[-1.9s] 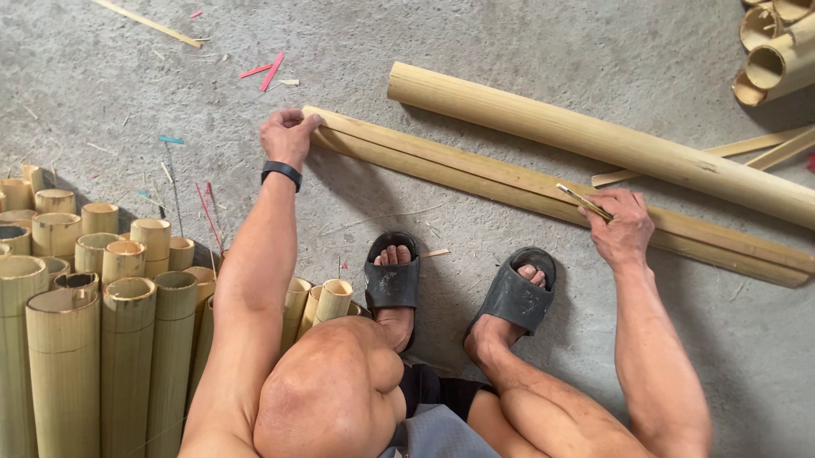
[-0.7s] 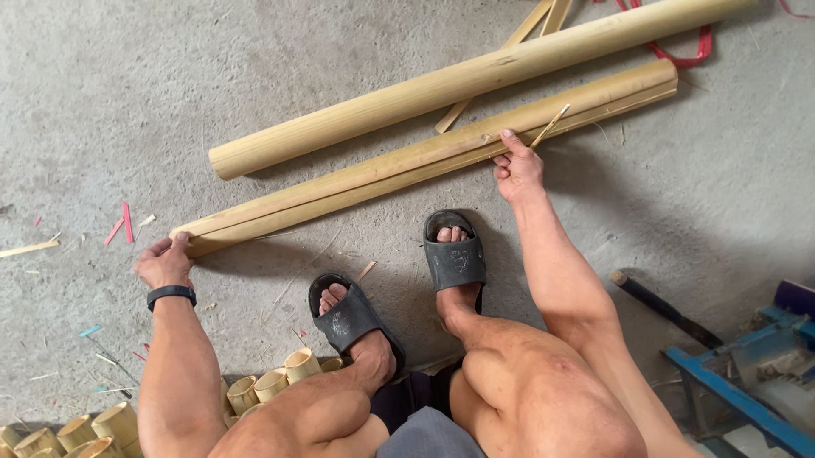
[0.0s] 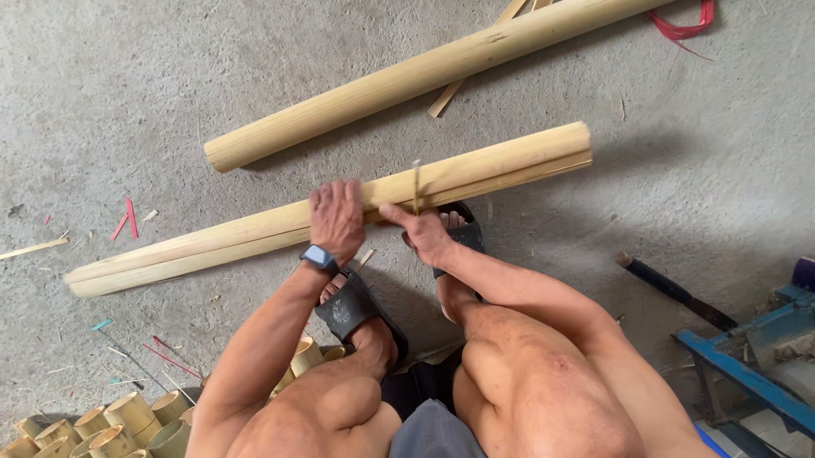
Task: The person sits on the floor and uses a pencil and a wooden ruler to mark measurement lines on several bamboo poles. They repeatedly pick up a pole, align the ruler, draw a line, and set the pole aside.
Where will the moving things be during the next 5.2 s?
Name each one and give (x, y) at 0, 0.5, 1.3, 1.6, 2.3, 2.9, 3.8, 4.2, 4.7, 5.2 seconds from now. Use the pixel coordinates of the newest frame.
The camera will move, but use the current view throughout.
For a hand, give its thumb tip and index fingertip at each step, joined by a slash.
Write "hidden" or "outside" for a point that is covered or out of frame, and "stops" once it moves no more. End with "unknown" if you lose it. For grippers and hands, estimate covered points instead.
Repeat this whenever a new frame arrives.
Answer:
bamboo pole: (334, 221) (204, 271) (211, 267) (208, 269) (207, 260) (208, 261) (208, 255) (208, 253) (207, 263) (209, 264)
thin wooden ruler strip: (334, 210) (205, 259) (211, 255) (208, 257) (215, 230) stops
yellow pencil: (416, 186) (474, 195) (455, 197) (463, 199) (452, 198) (451, 198) (458, 212) (456, 213) (455, 199) (448, 192)
left hand: (347, 209)/(350, 184) (258, 259)/(262, 236) (261, 258)/(267, 232) (282, 275)/(271, 230) (370, 252)/(364, 210) (363, 244)/(367, 212) (359, 235)/(365, 209) (357, 232)/(365, 208) (361, 242)/(363, 211) (361, 235)/(364, 213)
right hand: (386, 212)/(387, 214) (431, 199)/(430, 211) (422, 209)/(430, 210) (428, 206)/(434, 207) (417, 209)/(426, 210) (417, 214)/(428, 214) (419, 220)/(429, 222) (417, 219)/(426, 221) (416, 206)/(425, 208) (412, 203)/(422, 204)

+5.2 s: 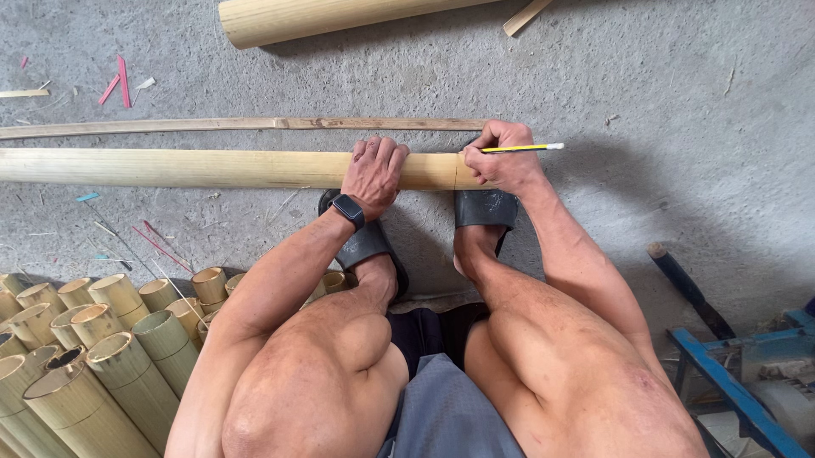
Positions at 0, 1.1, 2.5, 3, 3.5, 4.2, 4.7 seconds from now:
bamboo pole: (216, 168) (178, 192) hidden hidden hidden hidden hidden
bamboo pole: (382, 9) (382, 9) (518, 43) (473, 102) (186, 18) (237, 160) (297, 151)
thin wooden ruler strip: (223, 123) (223, 123) (326, 161) (383, 163) outside (378, 63) (326, 105)
yellow pencil: (512, 149) (576, 155) (467, 177) (475, 172) (587, 120) (548, 137) (473, 174)
left hand: (394, 173)/(404, 148) (338, 186)/(345, 148) (390, 54)/(391, 10) (350, 118)/(360, 85) (316, 163)/(276, 91) (293, 113)/(294, 113) (346, 118)/(344, 130)
right hand: (466, 152)/(477, 155) (536, 127)/(538, 138) (495, 183)/(489, 169) (499, 183)/(490, 171) (558, 138)/(573, 123) (540, 145)/(549, 120) (465, 186)/(471, 159)

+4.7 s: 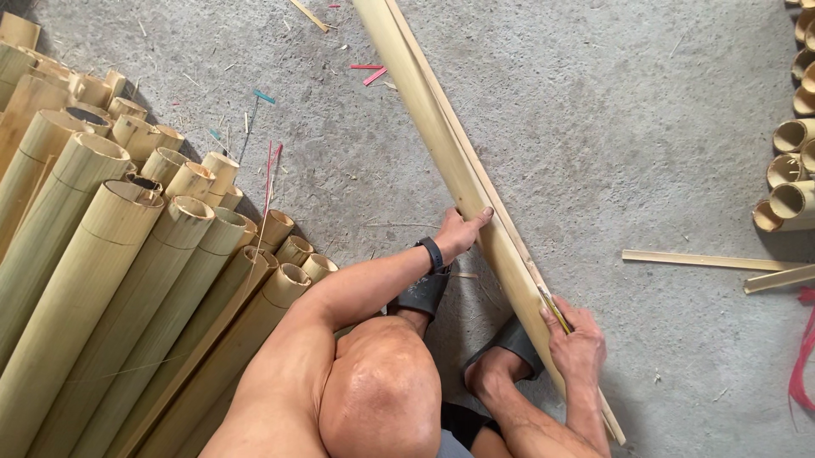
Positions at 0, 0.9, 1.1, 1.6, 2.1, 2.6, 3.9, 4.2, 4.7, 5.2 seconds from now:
bamboo pole: (469, 204) (502, 252) (495, 256) (498, 266) (500, 270) (493, 278) (383, 168) (360, 154) (358, 151) (361, 147)
thin wooden ruler strip: (486, 191) (509, 240) (502, 247) (489, 251) (491, 259) (481, 261) (364, 151) (341, 139) stops
yellow pencil: (553, 307) (524, 296) (517, 293) (512, 292) (512, 295) (515, 276) (638, 330) (589, 305) (565, 291) (565, 286)
left hand: (491, 208)/(467, 210) (488, 200)/(478, 208) (477, 221)/(469, 233) (303, 97)/(277, 80) (300, 103)/(274, 87) (303, 93)/(277, 79) (354, 165)/(384, 146) (333, 163)/(365, 142) (337, 164)/(369, 141) (340, 160)/(373, 137)
right hand: (543, 311)/(556, 297) (520, 313)/(549, 279) (522, 310)/(541, 267) (518, 310)/(535, 272) (518, 313)/(536, 275) (520, 289)/(523, 286) (623, 305)/(588, 300) (549, 287)/(548, 287) (530, 280)/(537, 285) (528, 278)/(535, 284)

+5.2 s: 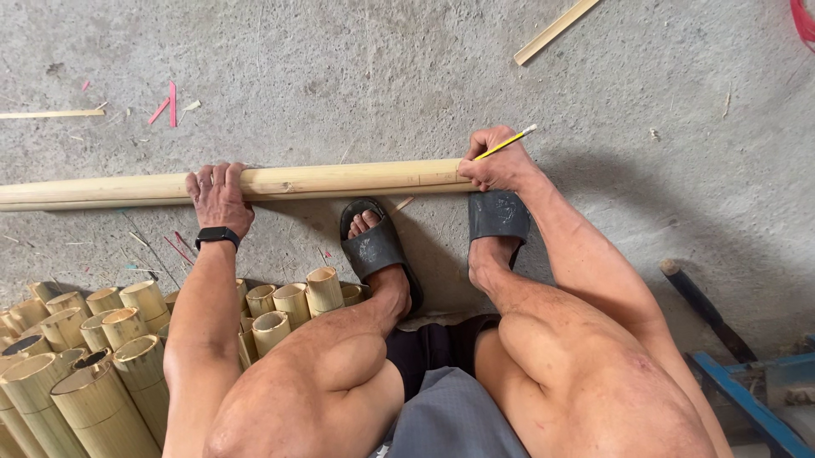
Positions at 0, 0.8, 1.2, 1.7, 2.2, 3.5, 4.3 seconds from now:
bamboo pole: (223, 192) (236, 186) (236, 190) (248, 188) (250, 185) stops
thin wooden ruler strip: (223, 182) (218, 123) stops
yellow pencil: (500, 145) (517, 157) (519, 159) (515, 157) (518, 155) stops
left hand: (242, 202)/(242, 164) (408, 197)/(408, 163) (404, 195)/(412, 162) (404, 196)/(409, 161) (404, 197)/(407, 163) (413, 194)/(405, 164) (413, 196)/(409, 155)
right hand: (461, 168)/(472, 166) (472, 163)/(480, 162) (477, 165)/(486, 166) (474, 172)/(486, 173) (474, 172)/(485, 174) (474, 172)/(485, 173) (477, 163)/(488, 166)

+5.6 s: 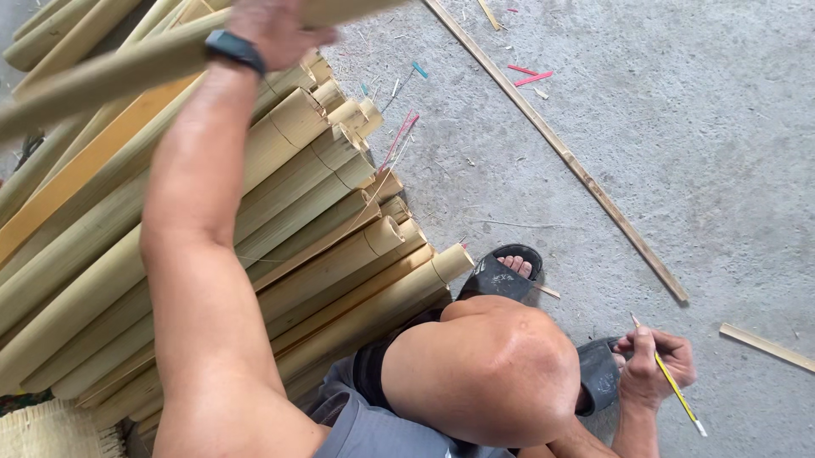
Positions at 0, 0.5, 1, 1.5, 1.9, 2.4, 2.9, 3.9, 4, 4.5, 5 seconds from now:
greenish bamboo pole: hidden hidden outside outside outside outside (771, 278) (779, 377) (775, 363) (761, 346) (761, 346)
thin wooden ruler strip: (554, 142) (554, 142) (554, 142) (554, 142) (554, 142) (554, 142) (554, 142) (554, 142) (554, 142) (569, 119) (594, 252)
yellow pencil: (670, 378) (658, 370) (656, 366) (649, 362) (646, 372) (710, 400) (645, 320) (620, 262) (601, 260) (610, 257) (605, 316)
narrow bamboo strip: hidden hidden outside outside outside outside (771, 255) (811, 368) outside (798, 354) (712, 270)
wide split bamboo slat: hidden hidden outside outside outside outside (812, 309) outside stops
left hand: (337, 39)/outside outside outside outside outside (638, 238)/(649, 215) (519, 225)/(542, 184) (608, 200)/(622, 184) (618, 188)/(627, 181) (580, 196)/(579, 183) (486, 73)/(482, 68)
right hand: (644, 329)/(645, 338) (638, 322)/(634, 328) (670, 342)/(666, 332) (666, 356)/(663, 351) (660, 367)/(660, 361) (704, 382)/(682, 371) (624, 310)/(607, 311) (618, 283)/(640, 269) (610, 285)/(628, 265) (619, 289)/(622, 278) (609, 348)/(609, 331)

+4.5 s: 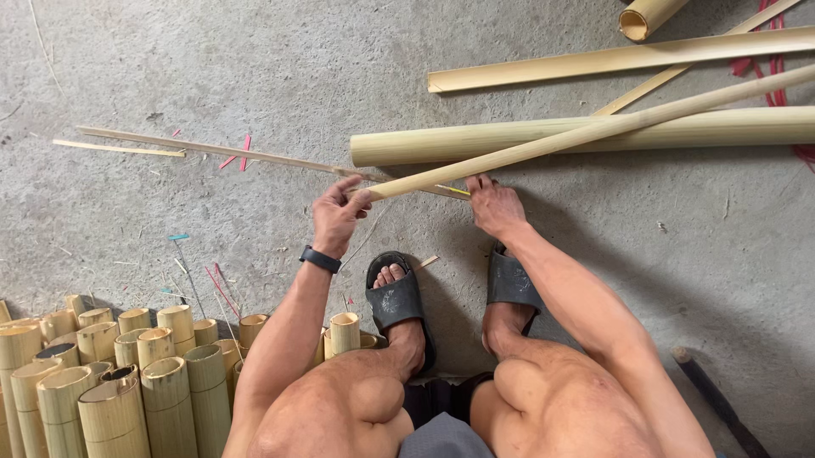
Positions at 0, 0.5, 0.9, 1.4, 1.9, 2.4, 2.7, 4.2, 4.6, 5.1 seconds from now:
thin wooden ruler strip: (299, 163) (406, 217) (480, 226) (467, 173) (447, 150) (441, 157) (430, 170) (299, 234) (300, 232) (310, 225)
yellow pencil: (452, 190) (488, 231) (620, 198) (609, 150) (541, 117) (529, 115) (558, 133) (536, 243) (541, 236) (550, 232)
narrow bamboo strip: (586, 134) (498, 134) (457, 149) (449, 144) (441, 147) (438, 152) (423, 170) (298, 241) (299, 240) (310, 232)
left hand: (363, 192)/(360, 183) (227, 197)/(224, 195) (188, 204)/(181, 208) (184, 221)/(171, 222) (167, 226)/(161, 226) (157, 230)/(151, 230) (162, 217)/(147, 214) (313, 234)/(315, 237) (318, 233)/(321, 242) (435, 256)/(432, 238)
right hand: (480, 202)/(476, 191) (512, 250)/(503, 237) (586, 227)/(602, 210) (579, 177)/(599, 164) (533, 138)/(541, 119) (519, 141)/(529, 128) (537, 160)/(546, 155) (499, 241)/(506, 243) (500, 239)/(509, 241) (508, 237)/(514, 239)

